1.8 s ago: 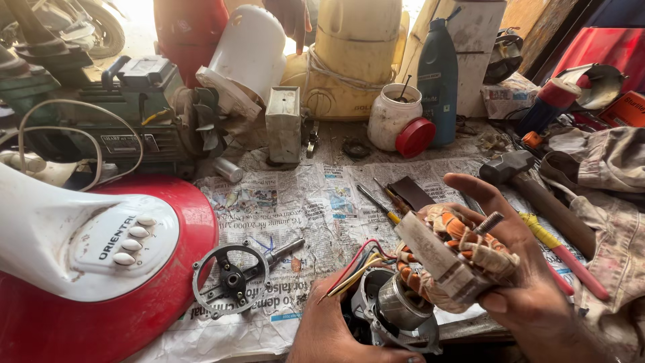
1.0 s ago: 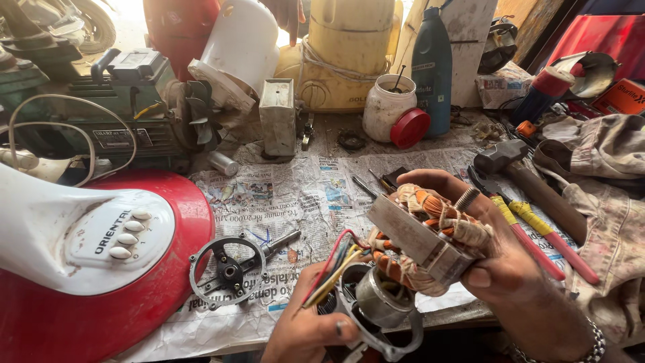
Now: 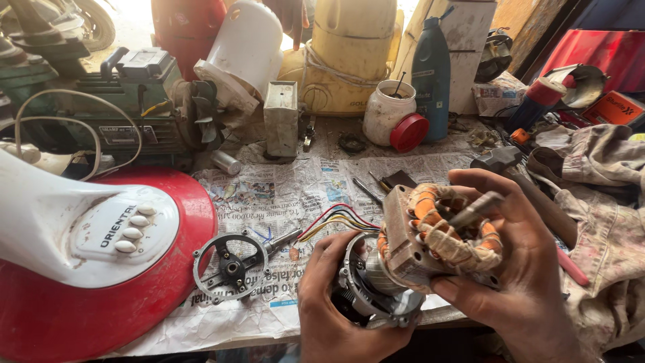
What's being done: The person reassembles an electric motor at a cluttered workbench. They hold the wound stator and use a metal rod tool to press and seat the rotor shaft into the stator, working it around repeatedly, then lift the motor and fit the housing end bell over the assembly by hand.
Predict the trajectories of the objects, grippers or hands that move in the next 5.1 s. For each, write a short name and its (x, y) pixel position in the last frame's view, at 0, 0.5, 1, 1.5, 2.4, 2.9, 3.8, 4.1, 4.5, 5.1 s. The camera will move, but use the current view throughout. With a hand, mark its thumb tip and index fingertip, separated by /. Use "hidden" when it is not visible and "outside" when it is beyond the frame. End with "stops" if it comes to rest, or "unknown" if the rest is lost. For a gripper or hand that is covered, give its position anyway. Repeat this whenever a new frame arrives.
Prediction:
wound stator with coloured wires: (435, 238) (401, 249) (389, 261) (380, 255) (344, 261) (364, 259) (373, 249) (377, 247) (376, 253) (366, 270)
rotor and shaft in rear motor housing: (375, 284) (335, 277) (327, 284) (334, 294) (309, 306) (332, 305) (331, 293) (327, 291) (326, 293) (318, 299)
left hand: (415, 311)/(369, 234) (364, 296)/(311, 236) (364, 298)/(311, 244) (364, 315)/(325, 242) (352, 316)/(319, 244) (366, 308)/(321, 244) (361, 312)/(305, 237) (356, 295)/(297, 233) (356, 302)/(301, 229) (368, 327)/(304, 230)
right hand: (436, 282)/(457, 174) (390, 288)/(433, 195) (381, 303)/(421, 200) (387, 304)/(390, 194) (361, 303)/(350, 207) (352, 288)/(374, 208) (367, 284)/(392, 194) (373, 286)/(399, 187) (375, 303)/(404, 185) (357, 325)/(401, 200)

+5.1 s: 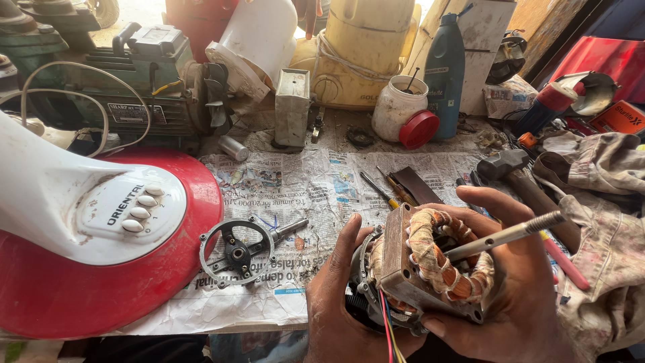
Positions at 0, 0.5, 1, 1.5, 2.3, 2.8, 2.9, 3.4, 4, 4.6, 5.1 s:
wound stator with coloured wires: (433, 259) (435, 261) (419, 267) (419, 266) (490, 283) (499, 293) (497, 295) (496, 272) (475, 212) (497, 213) (440, 202)
rotor and shaft in rear motor housing: (371, 287) (369, 289) (361, 289) (361, 289) (387, 292) (379, 290) (378, 290) (378, 287) (387, 270) (380, 279) (380, 279)
left hand: (427, 318)/(353, 216) (422, 320)/(354, 217) (420, 314)/(356, 220) (416, 313)/(362, 218) (463, 293)/(433, 223) (459, 299)/(419, 224) (455, 295)/(419, 223) (480, 306)/(416, 211) (482, 299)/(419, 187) (512, 263)/(478, 186) (454, 249)/(416, 164)
right hand: (427, 316)/(470, 188) (428, 318)/(473, 188) (410, 320)/(453, 201) (411, 317)/(454, 211) (533, 302)/(556, 255) (516, 314)/(558, 260) (522, 310)/(560, 261) (467, 314)/(554, 212) (479, 250)/(488, 146) (510, 263)/(509, 132) (460, 243)/(487, 126)

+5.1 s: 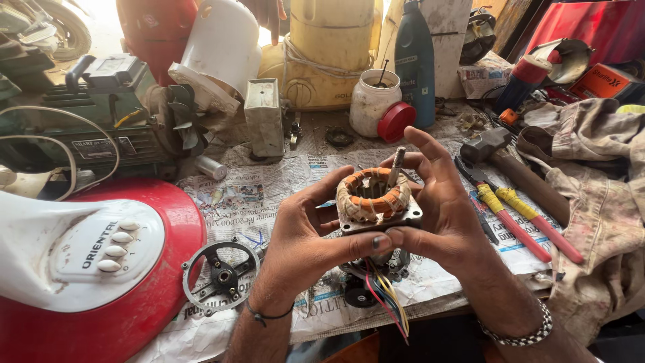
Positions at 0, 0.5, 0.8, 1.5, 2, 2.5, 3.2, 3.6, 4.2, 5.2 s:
wound stator with coloured wires: (376, 202) (359, 198) (350, 200) (332, 203) (333, 202) (331, 204) (333, 202) (339, 204) (346, 205) (350, 198)
left hand: (381, 241)/(358, 170) (362, 230)/(332, 165) (352, 232)/(322, 165) (333, 231)/(304, 168) (334, 230)/(305, 169) (334, 233)/(305, 169) (341, 233)/(303, 169) (352, 236)/(305, 168) (364, 232)/(309, 176) (364, 221)/(325, 177)
right hand: (392, 235)/(411, 130) (391, 321)/(403, 212) (370, 315)/(373, 293) (359, 274)/(365, 252) (363, 276)/(362, 261) (361, 275)/(352, 259) (348, 297)/(349, 270) (379, 295)/(362, 271) (387, 292)/(373, 270) (380, 296)/(369, 264)

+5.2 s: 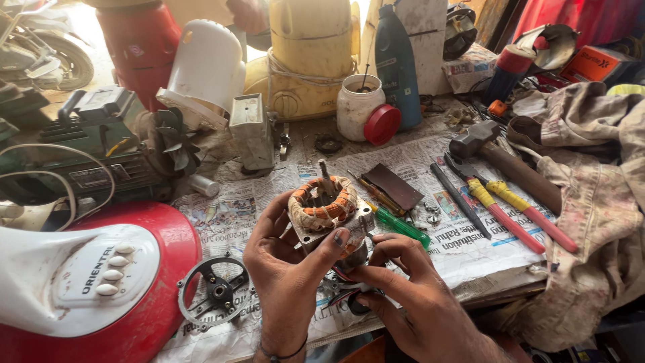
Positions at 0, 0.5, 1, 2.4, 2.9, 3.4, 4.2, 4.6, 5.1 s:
wound stator with coloured wires: (326, 210) (331, 210) (338, 215) (348, 218) (345, 221) (341, 223) (344, 230) (369, 240) (393, 248)
rotor and shaft in rear motor housing: (351, 272) (351, 272) (351, 272) (351, 272) (351, 272) (351, 272) (351, 272) (365, 297) (368, 304)
left hand: (338, 231)/(301, 191) (343, 227)/(311, 192) (350, 233)/(315, 200) (360, 234)/(322, 204) (361, 237)/(321, 207) (357, 239)/(318, 208) (363, 244)/(314, 209) (389, 265)/(336, 215) (431, 346)/(333, 211)
right hand: (365, 301)/(351, 271) (370, 298)/(354, 267) (373, 301)/(360, 271) (379, 305)/(382, 267) (361, 331)/(369, 308) (362, 328)/(370, 311) (401, 279)/(410, 216) (406, 295)/(373, 186) (407, 302)/(391, 208)

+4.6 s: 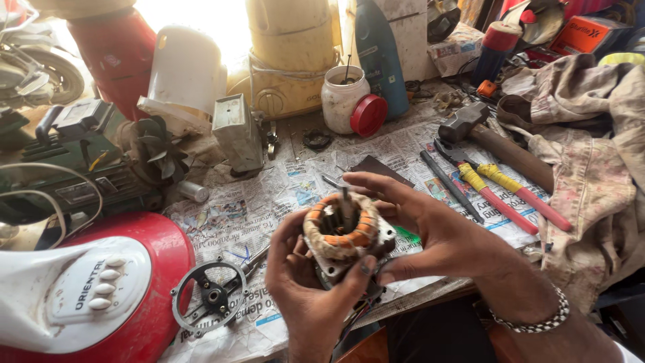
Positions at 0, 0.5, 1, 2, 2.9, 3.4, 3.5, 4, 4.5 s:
wound stator with coloured wires: (345, 232) (373, 238) (352, 253) (363, 271) (341, 281) (314, 267) (318, 260) (324, 259) (317, 260)
rotor and shaft in rear motor housing: (358, 286) (370, 288) (329, 295) (327, 285) (307, 296) (285, 290) (288, 285) (294, 279) (294, 282)
left hand: (365, 255)/(312, 209) (410, 332)/(311, 205) (379, 303)/(336, 235) (373, 283)/(339, 226) (350, 322)/(320, 235) (317, 317)/(313, 246) (320, 312)/(316, 247) (327, 306)/(322, 250) (327, 306)/(322, 251)
right hand: (381, 283)/(348, 177) (388, 290)/(370, 198) (358, 303)/(349, 212) (367, 300)/(359, 224) (349, 327)/(332, 239) (315, 291)/(309, 229) (316, 284)/(312, 225) (320, 277)/(317, 221) (306, 281)/(305, 222)

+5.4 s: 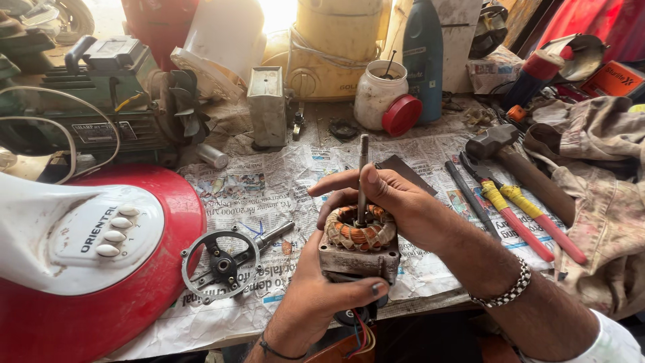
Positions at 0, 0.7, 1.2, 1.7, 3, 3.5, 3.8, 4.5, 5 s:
wound stator with coloured wires: (361, 239) (361, 241) (362, 241) (359, 240) (357, 235) (355, 230) (363, 235) (340, 236) (351, 242)
rotor and shaft in rear motor housing: (357, 297) (355, 297) (356, 297) (354, 295) (358, 290) (364, 281) (367, 288) (350, 295) (366, 296)
left hand: (381, 283)/(362, 217) (378, 286)/(350, 208) (382, 282)/(358, 215) (375, 276)/(350, 211) (381, 275)/(345, 209) (374, 270)/(343, 205) (382, 277)/(348, 209) (327, 261)/(350, 224) (361, 280)/(352, 211)
right hand: (372, 167)/(316, 192) (377, 181)/(321, 189) (362, 220)/(344, 207) (354, 215)/(353, 212) (393, 298)/(374, 188) (388, 264)/(386, 229) (397, 273)/(396, 240) (385, 248)/(382, 210) (397, 248)/(393, 217)

